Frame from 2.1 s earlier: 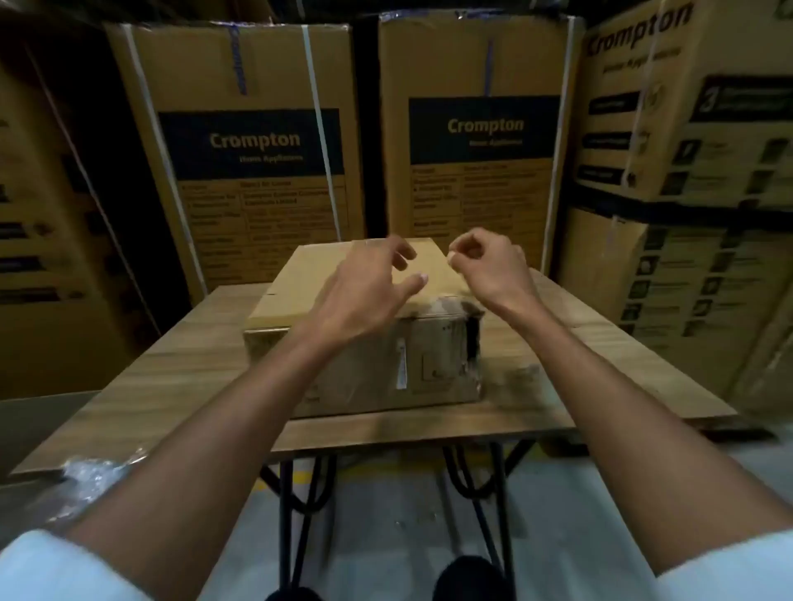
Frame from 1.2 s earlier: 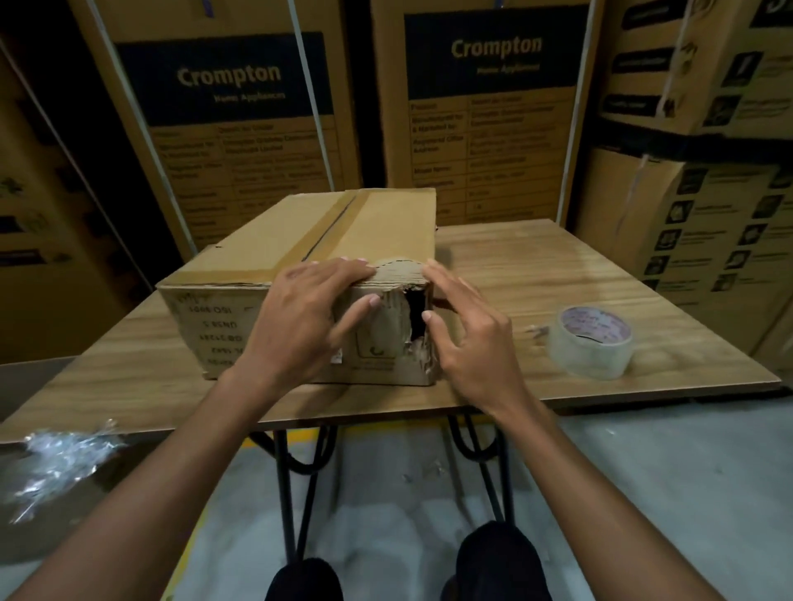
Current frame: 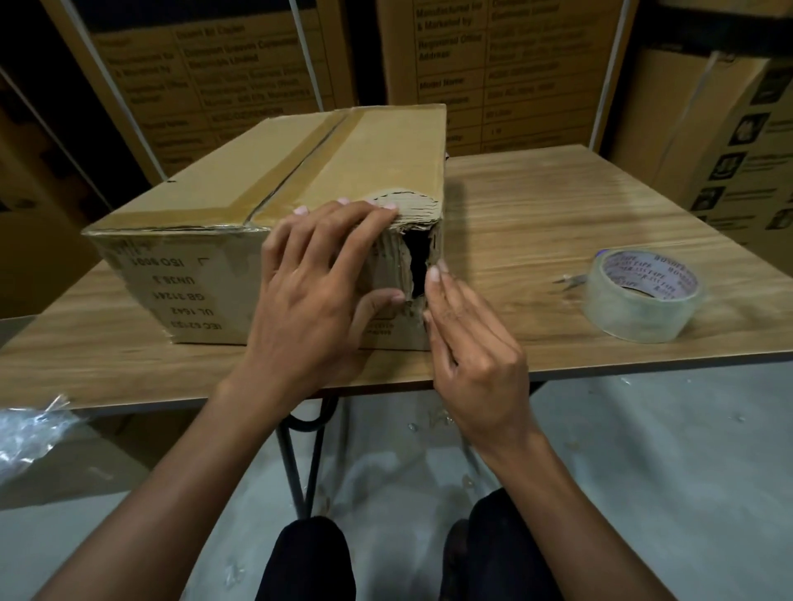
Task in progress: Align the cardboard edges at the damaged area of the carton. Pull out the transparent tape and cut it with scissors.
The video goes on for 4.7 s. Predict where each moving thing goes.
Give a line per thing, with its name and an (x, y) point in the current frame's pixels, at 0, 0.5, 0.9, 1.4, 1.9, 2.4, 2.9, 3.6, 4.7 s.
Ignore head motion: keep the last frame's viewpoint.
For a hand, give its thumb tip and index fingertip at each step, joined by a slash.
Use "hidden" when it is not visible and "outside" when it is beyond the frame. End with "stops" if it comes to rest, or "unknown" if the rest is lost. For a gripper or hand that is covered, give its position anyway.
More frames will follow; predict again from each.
roll of transparent tape: (642, 294) (642, 294) (642, 294) (629, 296) (619, 309) (631, 307) (621, 305) (613, 308) (666, 324)
left hand: (402, 282)/(374, 207) (409, 288)/(376, 209) (420, 297)/(381, 209) (564, 312)/(548, 270) (562, 288)/(566, 286) (534, 287)/(546, 289) (530, 296)/(512, 281) (449, 277)/(442, 268) (466, 353)/(470, 343)
right hand: (439, 311)/(444, 271) (446, 351)/(429, 299) (557, 338)/(537, 285) (622, 322)/(629, 309) (622, 333)/(627, 304) (612, 296)/(623, 300) (596, 337)/(628, 314) (585, 320)/(617, 310) (659, 265)/(649, 265)

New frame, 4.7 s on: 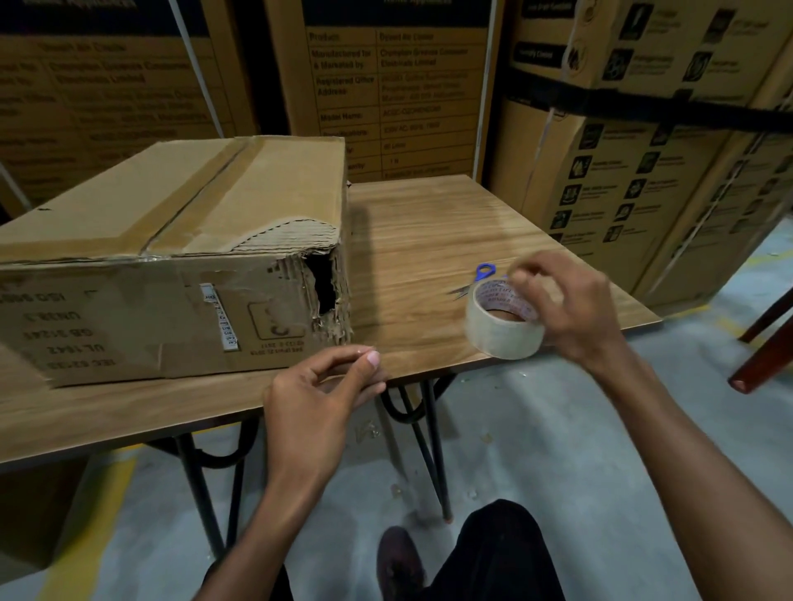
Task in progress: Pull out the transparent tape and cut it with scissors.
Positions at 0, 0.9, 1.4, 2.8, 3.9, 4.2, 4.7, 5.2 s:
roll of transparent tape: (504, 318) (510, 355) stops
blue-handled scissors: (478, 276) (487, 278) (593, 257) (448, 403) (449, 413) (440, 390) (440, 382) (436, 435)
cut strip of transparent tape: hidden hidden hidden hidden hidden hidden (388, 377) (363, 385)
left hand: (370, 359)/(373, 350) (369, 373)/(371, 361) (376, 389)/(376, 376) (341, 391)/(340, 376) (334, 390)/(334, 378) (337, 395)/(337, 383) (332, 393)/(330, 382) (308, 393)/(310, 381)
right hand: (511, 274)/(507, 275) (500, 293)/(501, 280) (573, 277)/(567, 258) (445, 424)/(440, 450) (450, 430)/(442, 461) (442, 407)/(436, 440) (439, 403)/(447, 431) (432, 460)/(450, 475)

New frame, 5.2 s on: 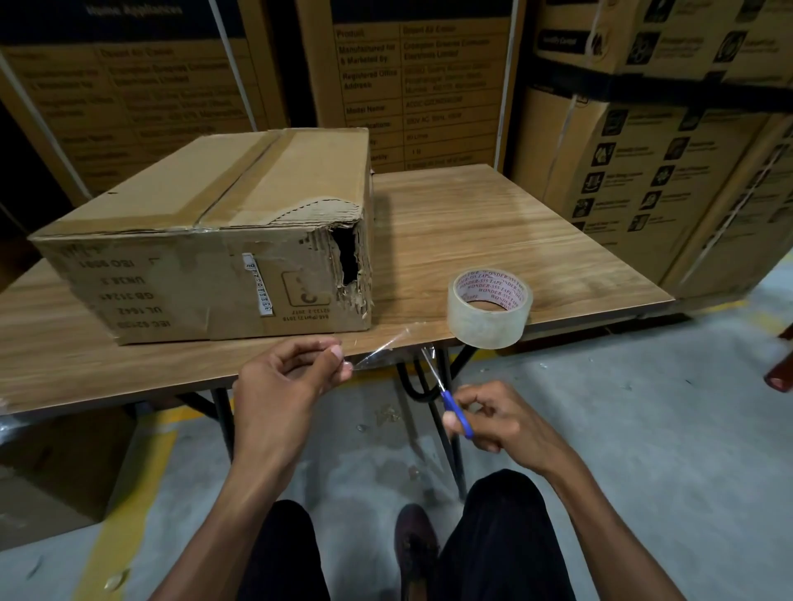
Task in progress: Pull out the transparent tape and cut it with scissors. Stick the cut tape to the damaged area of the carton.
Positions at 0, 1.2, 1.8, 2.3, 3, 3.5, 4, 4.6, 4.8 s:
blue-handled scissors: (447, 397) (519, 264) stops
cut strip of transparent tape: (382, 347) (353, 307) (336, 244) (339, 242) (341, 237) (339, 238) (332, 240) (328, 244) (328, 244)
left hand: (333, 351)/(335, 342) (317, 306)/(321, 292) (296, 248)/(292, 235) (304, 242)/(292, 238) (318, 247)/(298, 218) (298, 239)/(294, 218) (285, 234)/(296, 218) (454, 333)/(441, 254) (454, 341)/(458, 270)
right hand: (442, 414)/(460, 433) (380, 310)/(385, 298) (379, 227)/(380, 221) (380, 225)/(380, 220) (373, 222)/(374, 214) (369, 222)/(378, 212) (335, 244)/(369, 204) (505, 297)/(494, 271) (495, 304)/(484, 289)

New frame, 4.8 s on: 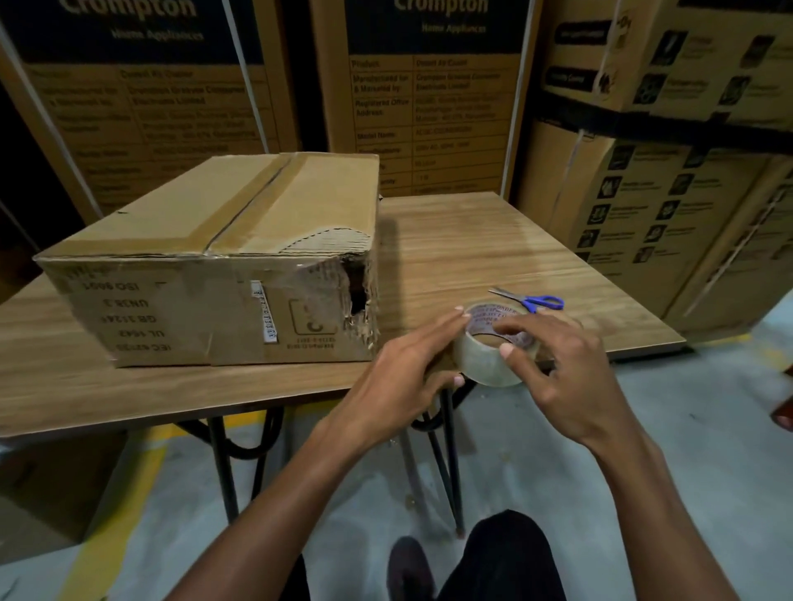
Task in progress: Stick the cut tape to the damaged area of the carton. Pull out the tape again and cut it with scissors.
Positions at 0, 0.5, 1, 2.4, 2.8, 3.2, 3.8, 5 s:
roll of transparent tape: (493, 343) (493, 343) (492, 342) (481, 327) (481, 327) (480, 323) (481, 330) (483, 322)
left hand: (460, 377)/(467, 304) (463, 372)/(453, 316) (474, 352)/(471, 303) (437, 309)/(439, 300) (439, 306)/(436, 306) (445, 319)/(436, 316) (434, 317)/(429, 316) (441, 318)/(430, 281)
right hand: (505, 342)/(493, 326) (505, 341)/(488, 336) (489, 355)/(484, 342) (496, 343)/(487, 337) (493, 342)/(486, 333) (489, 336)/(491, 313) (492, 330)/(486, 318) (487, 293)/(481, 314)

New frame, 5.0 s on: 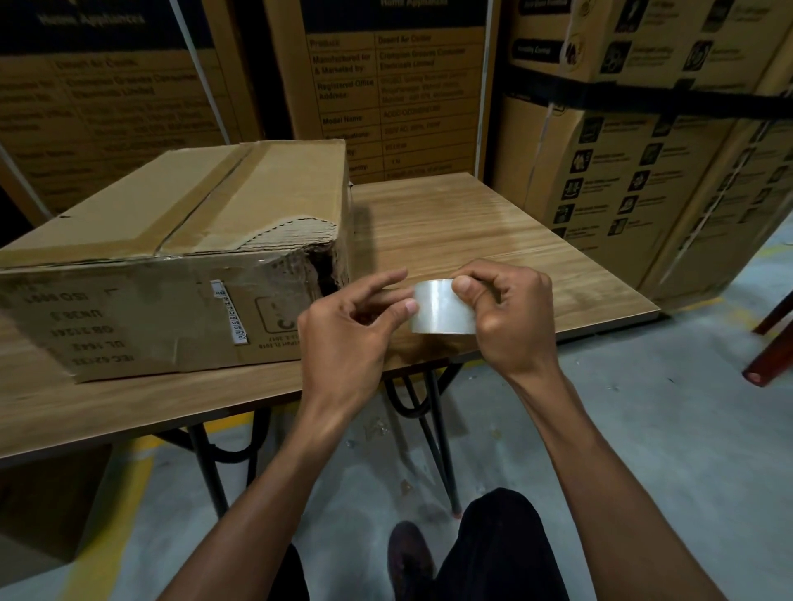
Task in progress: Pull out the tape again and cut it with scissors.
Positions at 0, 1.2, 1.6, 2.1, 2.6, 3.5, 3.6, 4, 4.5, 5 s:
roll of transparent tape: (449, 307) (439, 305) (436, 305) (456, 316) (454, 308) (454, 293) (455, 294) (459, 294) (460, 300) (469, 310)
left hand: (415, 305)/(401, 268) (410, 303)/(378, 295) (413, 318)/(386, 320) (421, 312)/(415, 290) (408, 316)/(407, 307) (412, 300)/(400, 302) (412, 302)/(399, 305) (409, 319)/(401, 319) (397, 334)/(387, 332) (369, 344)/(363, 339)
right hand: (460, 276)/(456, 298) (455, 254)/(469, 297) (446, 257)/(468, 296) (463, 284)/(473, 308) (437, 256)/(456, 283) (466, 233)/(486, 282) (466, 238)/(490, 285) (474, 245)/(486, 287) (471, 270)/(480, 292) (460, 296)/(474, 301)

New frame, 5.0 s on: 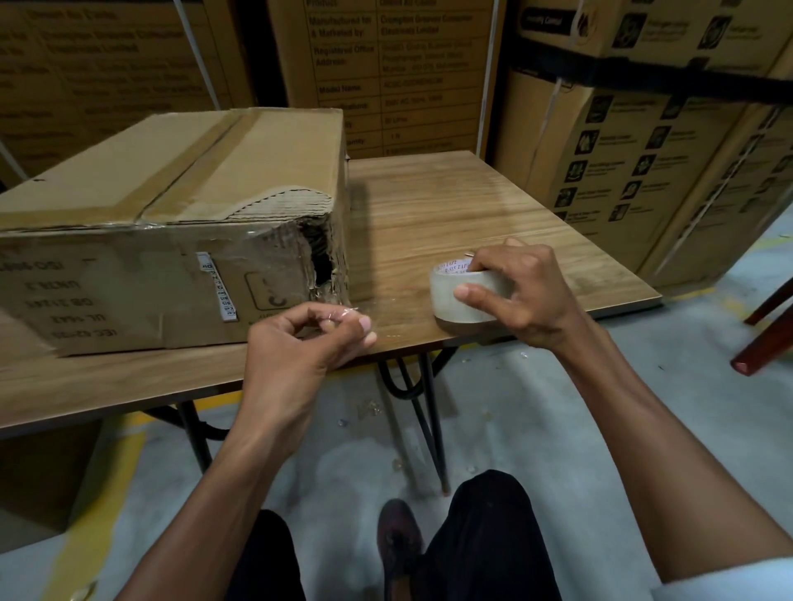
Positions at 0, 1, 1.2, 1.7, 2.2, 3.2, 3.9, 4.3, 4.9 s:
roll of transparent tape: (468, 291) (489, 298) (498, 290) (503, 289) (500, 294) (511, 292) stops
blue-handled scissors: (536, 263) (536, 263) (536, 263) (536, 263) (536, 263) (563, 256) (484, 449) (444, 438) (435, 399)
left hand: (364, 324)/(358, 319) (334, 347)/(323, 335) (332, 342)/(321, 333) (336, 363)/(327, 349) (312, 354)/(303, 345) (307, 380)/(299, 372) (305, 378)/(297, 367) stops
right hand: (460, 277)/(473, 282) (475, 310)/(498, 305) (477, 309)/(499, 302) (527, 246)/(526, 244) (508, 306)/(520, 307) (577, 271)/(588, 268) (472, 499)/(448, 454) (444, 445)/(425, 451) (433, 415)/(429, 430)

